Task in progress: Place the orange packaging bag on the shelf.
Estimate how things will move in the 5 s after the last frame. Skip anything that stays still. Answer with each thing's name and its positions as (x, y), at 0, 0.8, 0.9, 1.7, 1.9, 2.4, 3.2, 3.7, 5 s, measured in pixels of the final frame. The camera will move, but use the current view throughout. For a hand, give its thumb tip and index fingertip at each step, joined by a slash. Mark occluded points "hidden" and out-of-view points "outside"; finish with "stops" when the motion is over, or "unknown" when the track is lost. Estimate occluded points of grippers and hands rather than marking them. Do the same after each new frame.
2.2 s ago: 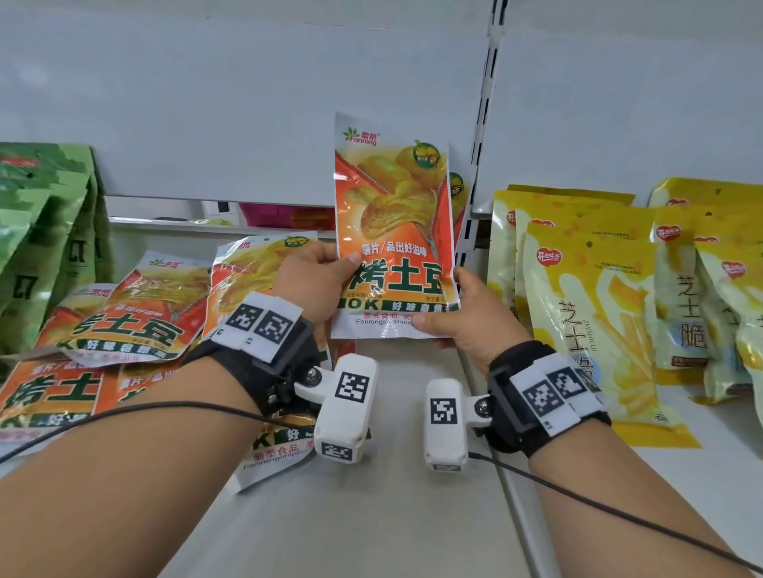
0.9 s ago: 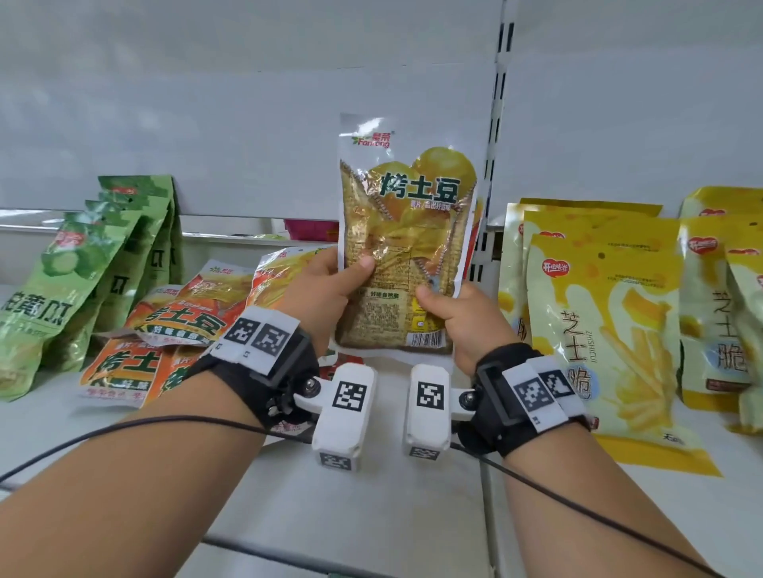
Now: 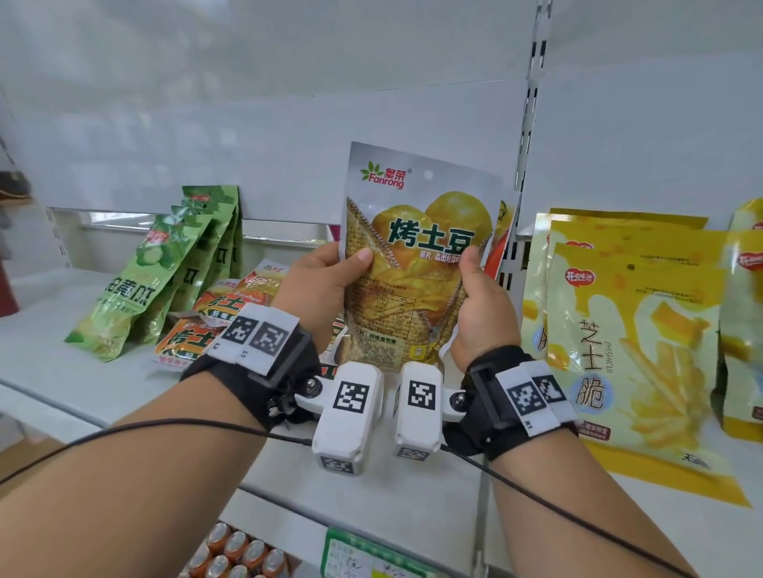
orange roasted potato snack bag: (415, 256) (420, 250) (435, 235) (313, 266) (308, 263) (300, 270) stops
orange roasted potato snack bag: (503, 232) (479, 225) (474, 230) (451, 256) (457, 256) (443, 240) (455, 244) (445, 241) (498, 217)
left hand: (367, 253)/(378, 253) (348, 235)/(363, 230) (367, 269)/(355, 238) (289, 264)/(269, 242) (313, 238)/(315, 232) (389, 207)/(387, 210) (406, 241)/(416, 244) (408, 284)/(416, 286) (424, 266)/(449, 277)
right hand: (462, 237)/(428, 260) (422, 251)/(413, 254) (433, 242)/(423, 243) (447, 276)/(478, 272) (455, 277)/(493, 278) (487, 237)/(471, 238) (481, 263)/(475, 264) (459, 294)/(454, 289) (433, 329)/(437, 295)

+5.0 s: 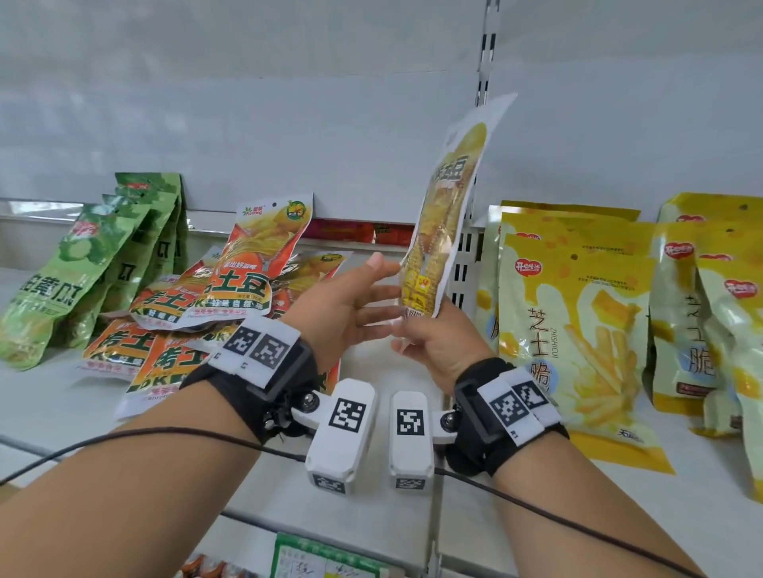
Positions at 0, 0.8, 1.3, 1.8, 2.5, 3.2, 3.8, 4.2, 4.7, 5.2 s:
orange roasted potato snack bag: (451, 209) (395, 248) (401, 257) (402, 264) (394, 272) (423, 257) (394, 250) (379, 246) (381, 254) (417, 242)
left hand: (377, 257)/(403, 268) (360, 288)/(358, 267) (364, 270)/(366, 273) (352, 252)/(367, 276) (351, 266)/(364, 265) (367, 294)/(368, 296) (341, 274)/(339, 277) (333, 273)/(334, 277) (336, 256)/(351, 277) (309, 247)/(356, 269)
right hand: (389, 321)/(393, 288) (405, 302)/(409, 286) (425, 270)/(425, 258) (448, 215)/(456, 209) (441, 272)/(442, 269) (473, 281)/(466, 272) (433, 277)/(421, 281) (423, 283)/(417, 288) (360, 293)/(376, 293) (401, 308)/(400, 280)

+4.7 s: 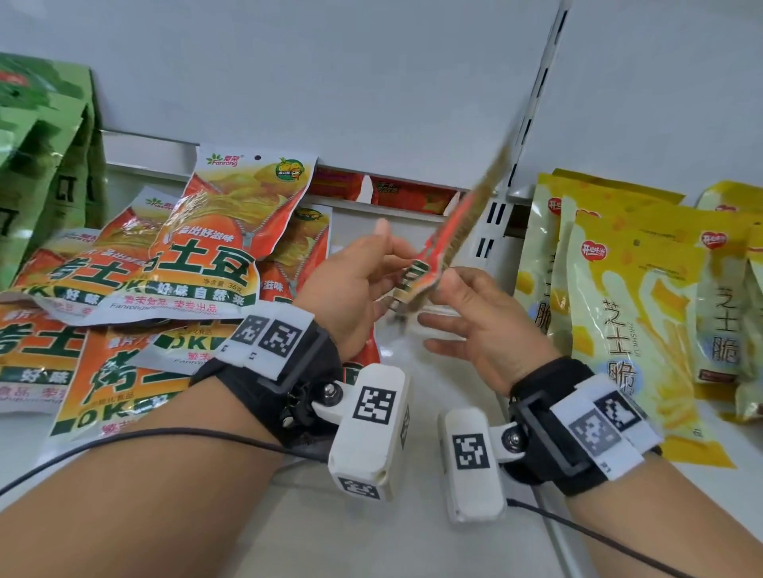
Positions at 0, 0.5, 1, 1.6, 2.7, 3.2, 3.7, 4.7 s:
orange roasted potato snack bag: (227, 232) (227, 232) (227, 232) (237, 233) (431, 174) (436, 231) (425, 245) (453, 176)
orange roasted potato snack bag: (459, 226) (480, 211) (453, 215) (449, 231) (508, 186) (500, 202) (452, 143) (463, 142)
orange roasted potato snack bag: (292, 256) (292, 256) (292, 256) (292, 256) (292, 256) (292, 256) (292, 256) (241, 291)
orange roasted potato snack bag: (364, 352) (364, 352) (364, 352) (364, 352) (364, 352) (364, 352) (364, 352) (306, 391)
left hand: (386, 223)/(413, 255) (358, 209)/(407, 242) (353, 226)/(362, 234) (192, 249)/(168, 229) (450, 240)/(376, 198) (437, 288)/(390, 260) (422, 298)/(368, 252) (215, 307)/(146, 261)
right hand: (442, 279)/(429, 275) (453, 293)/(452, 258) (458, 291)/(453, 275) (452, 297)/(448, 281) (484, 252)/(478, 241) (479, 280)/(466, 274) (473, 266)/(459, 278) (338, 338)/(340, 334)

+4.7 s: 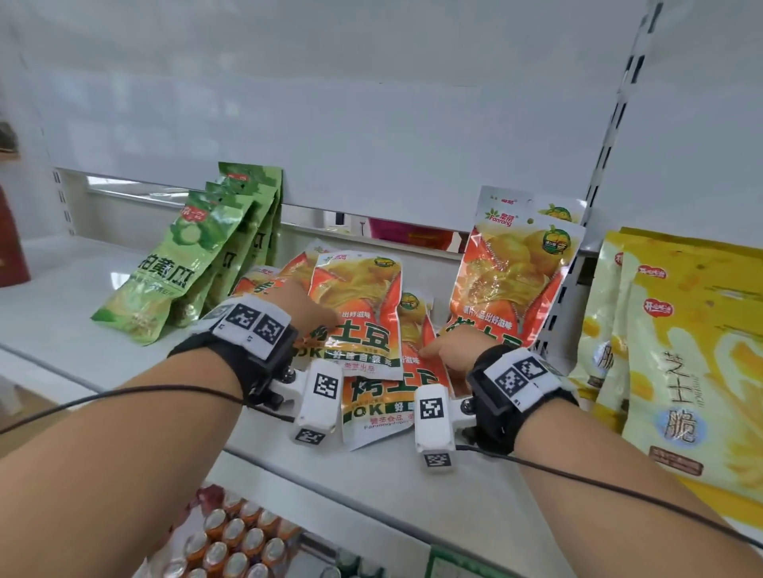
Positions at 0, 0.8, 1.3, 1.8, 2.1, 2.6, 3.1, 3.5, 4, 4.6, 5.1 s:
orange roasted potato snack bag: (354, 312) (459, 265) (500, 320) (497, 331) (494, 331) (499, 317) stops
orange roasted potato snack bag: (391, 384) (533, 307) (539, 219) (579, 300) hidden hidden hidden hidden hidden hidden hidden
orange roasted potato snack bag: (292, 272) (292, 272) (292, 272) (292, 272) (292, 272) (312, 291) (293, 290) (283, 266) (274, 214) (348, 217) (354, 241)
orange roasted potato snack bag: hidden hidden (382, 318) (382, 318) (382, 318) (379, 331) (364, 318) (355, 316) (361, 275) (400, 232) (406, 263)
left hand: (339, 320)/(302, 287) (432, 301)/(409, 253) (476, 345)/(448, 301) (474, 348)/(442, 297) (452, 321)/(424, 285) (304, 278)/(304, 269) (280, 288)/(264, 289) (278, 297)/(262, 255) (281, 255)/(270, 246) (360, 265)/(369, 256) (359, 280)/(366, 278)
right hand: (418, 352)/(420, 351) (525, 317)/(520, 300) (558, 311)/(534, 331) (562, 291)/(554, 312) (540, 277)/(547, 269) (399, 317)/(385, 311) (368, 312)/(379, 313) (350, 312)/(380, 322) (362, 282)/(397, 263) (408, 241)/(411, 233) (413, 280)/(434, 275)

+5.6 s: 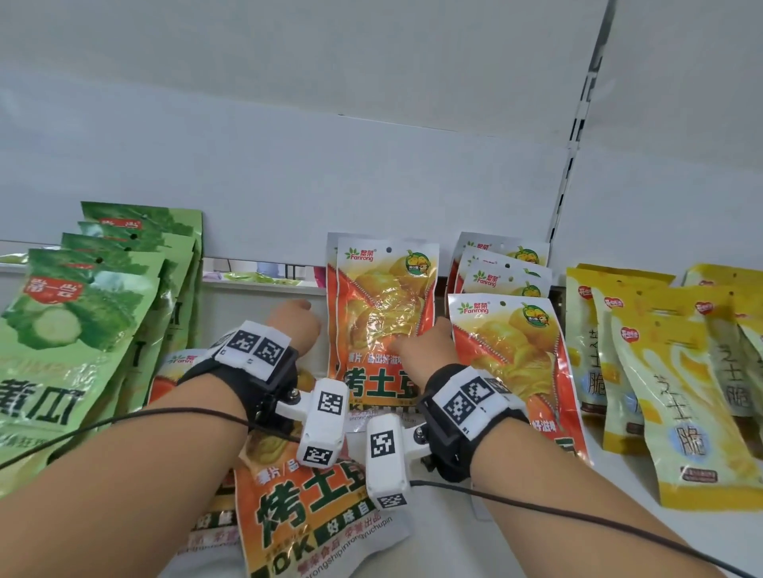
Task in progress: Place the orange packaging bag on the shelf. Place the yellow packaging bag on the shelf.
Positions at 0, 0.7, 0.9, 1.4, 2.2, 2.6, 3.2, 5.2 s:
orange roasted potato snack bag: (384, 322) (387, 253) stops
orange roasted potato snack bag: (179, 375) (188, 450) (187, 463) (182, 419) (336, 361) (333, 351) (333, 362) (599, 347)
orange roasted potato snack bag: (304, 489) (289, 464) (283, 467) (295, 431) (403, 368) (392, 379) (385, 383) (432, 387)
left hand: (308, 322)/(304, 302) (206, 392)/(205, 378) (212, 426)/(196, 421) (175, 444)/(141, 401) (325, 372)/(342, 369) (356, 372)/(351, 364) (356, 367)/(329, 331) (622, 305)/(596, 310)
right hand: (396, 345)/(438, 325) (324, 427)/(340, 439) (312, 440)/(334, 448) (338, 411)/(341, 410) (441, 365)/(440, 366) (428, 374)/(442, 383) (447, 373)/(453, 355) (755, 324)/(739, 322)

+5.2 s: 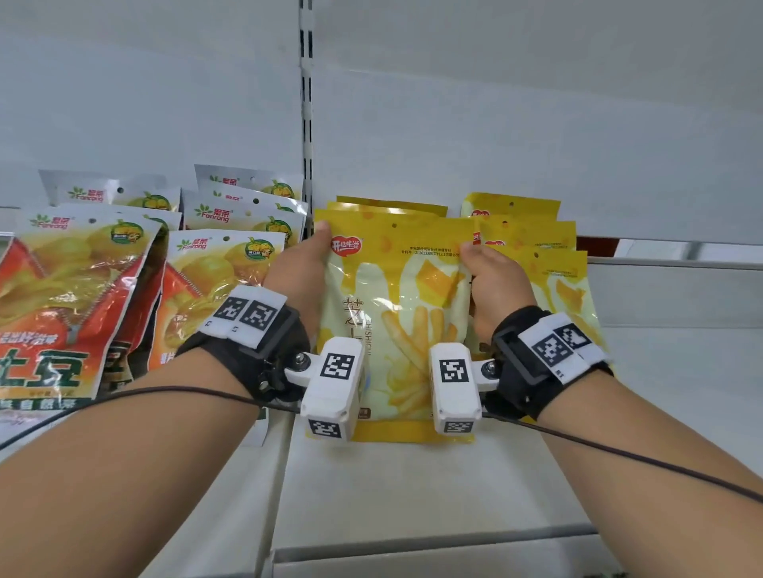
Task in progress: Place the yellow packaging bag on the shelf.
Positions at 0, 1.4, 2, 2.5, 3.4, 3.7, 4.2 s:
yellow cheese crisp bag: (391, 322) (384, 288) (378, 284) (394, 265) (419, 213) (408, 195) (357, 231)
left hand: (311, 228)/(318, 240) (325, 307)/(333, 326) (321, 299)/(329, 310) (356, 307)/(335, 302) (372, 286)/(346, 258) (442, 279)/(333, 235) (344, 297)/(326, 231)
right hand: (456, 244)/(445, 243) (424, 299)/(429, 303) (434, 285)/(427, 306) (426, 302)/(429, 313) (431, 293)/(442, 273) (464, 264)/(419, 272) (448, 276)/(416, 278)

